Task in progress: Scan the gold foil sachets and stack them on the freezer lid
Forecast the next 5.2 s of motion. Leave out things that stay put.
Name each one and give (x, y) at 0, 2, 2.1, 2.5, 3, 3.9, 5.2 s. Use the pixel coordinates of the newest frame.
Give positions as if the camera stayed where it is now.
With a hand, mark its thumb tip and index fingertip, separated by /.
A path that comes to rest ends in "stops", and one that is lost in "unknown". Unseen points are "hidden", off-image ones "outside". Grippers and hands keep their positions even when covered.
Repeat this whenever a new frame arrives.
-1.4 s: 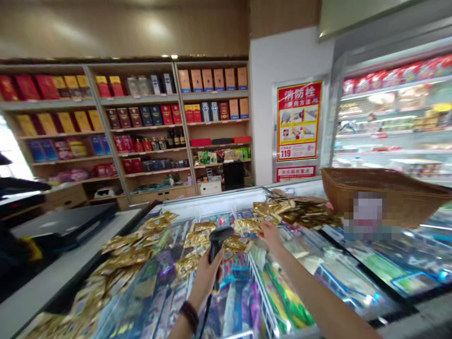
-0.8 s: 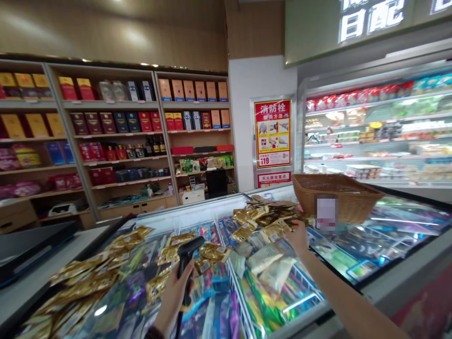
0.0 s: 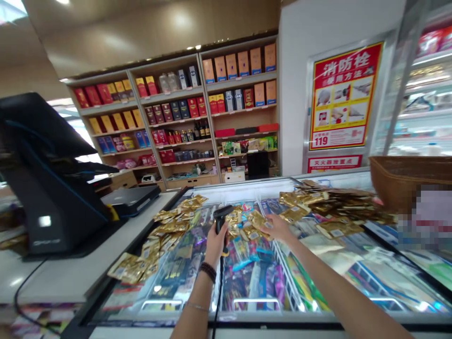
black handheld barcode scanner: (221, 216) (240, 219) (237, 219) (241, 220) (228, 216) (223, 216) (238, 219)
gold foil sachet: (260, 222) hidden (262, 217) (317, 207) (341, 225) hidden hidden
left hand: (231, 219)/(225, 227) (247, 225)/(241, 234) (246, 226)/(241, 235) (250, 231)/(243, 241) (238, 222)/(233, 230) (232, 218)/(227, 228) (247, 226)/(239, 234)

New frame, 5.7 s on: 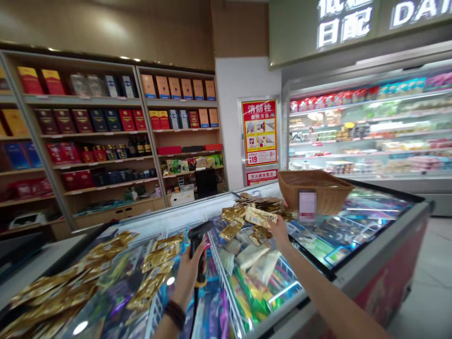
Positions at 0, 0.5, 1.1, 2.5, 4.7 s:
black handheld barcode scanner: (198, 235) (169, 246) (129, 260) (180, 246) (211, 236)
gold foil sachet: (240, 232) (272, 228) hidden hidden hidden
gold foil sachet: hidden hidden hidden (204, 232) (277, 227)

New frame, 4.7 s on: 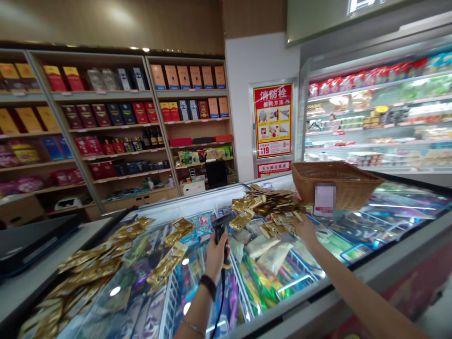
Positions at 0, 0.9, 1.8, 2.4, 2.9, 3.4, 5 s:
black handheld barcode scanner: (221, 225) (140, 249) (183, 240) (191, 238) (191, 238) (215, 221) (143, 241)
gold foil sachet: hidden (177, 254) (205, 233) (210, 227) (210, 227) (248, 217) hidden
left hand: (230, 227)/(225, 237) (153, 244)/(147, 261) (192, 243)/(189, 253) (200, 240)/(196, 252) (201, 240)/(196, 253) (225, 225)/(221, 235) (154, 237)/(154, 251)
right hand: (290, 216)/(292, 212) (173, 258)/(181, 241) (209, 231)/(214, 229) (213, 222)/(215, 219) (213, 223)/(215, 222) (253, 213)/(256, 211) (181, 231)/(189, 227)

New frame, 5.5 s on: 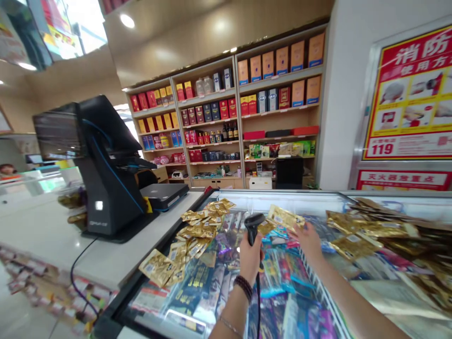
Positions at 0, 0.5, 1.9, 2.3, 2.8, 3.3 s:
black handheld barcode scanner: (253, 224) (295, 239) (303, 238) (324, 237) (301, 236) (243, 222)
gold foil sachet: (285, 227) (319, 235) (354, 238) (445, 252) outside hidden
left hand: (264, 228)/(258, 238) (311, 249)/(297, 256) (324, 250)/(306, 260) (351, 251)/(328, 260) (321, 246)/(306, 256) (256, 226)/(248, 236)

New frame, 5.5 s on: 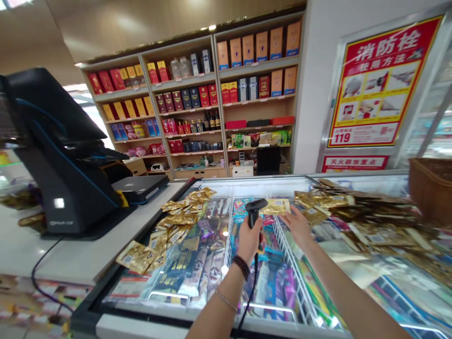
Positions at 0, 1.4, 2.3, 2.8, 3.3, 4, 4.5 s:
black handheld barcode scanner: (254, 208) (264, 212) (263, 210) (272, 211) (226, 209) (168, 212) (185, 208)
gold foil sachet: hidden (281, 208) (313, 210) hidden hidden hidden hidden
gold foil sachet: hidden hidden hidden hidden hidden (187, 206) (210, 211)
left hand: (265, 213)/(258, 222) (276, 218)/(267, 226) (278, 218)/(267, 229) (288, 218)/(276, 228) (237, 212)/(231, 221) (181, 213)/(182, 225) (196, 211)/(194, 221)

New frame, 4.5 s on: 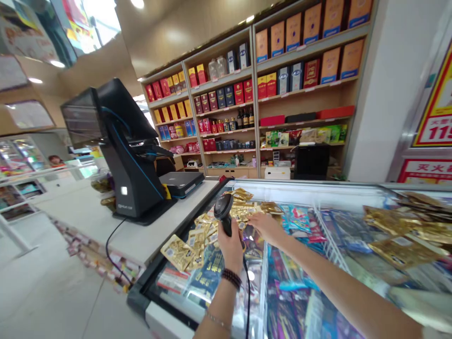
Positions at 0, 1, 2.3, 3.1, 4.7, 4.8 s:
black handheld barcode scanner: (224, 210) (246, 216) (330, 239) (333, 238) (296, 232) (312, 233)
gold foil sachet: (247, 216) (299, 243) (347, 236) outside stops
gold foil sachet: hidden (297, 230) (297, 230) (297, 230) (345, 229) (358, 234)
left hand: (236, 215)/(232, 225) (257, 221)/(251, 233) (353, 256)/(331, 262) (358, 255)/(334, 262) (313, 242)/(298, 250) (331, 245)/(314, 251)
right hand: (254, 229)/(244, 229) (304, 242)/(300, 238) (355, 230)/(342, 224) outside (336, 229)/(344, 223) (346, 231)/(356, 225)

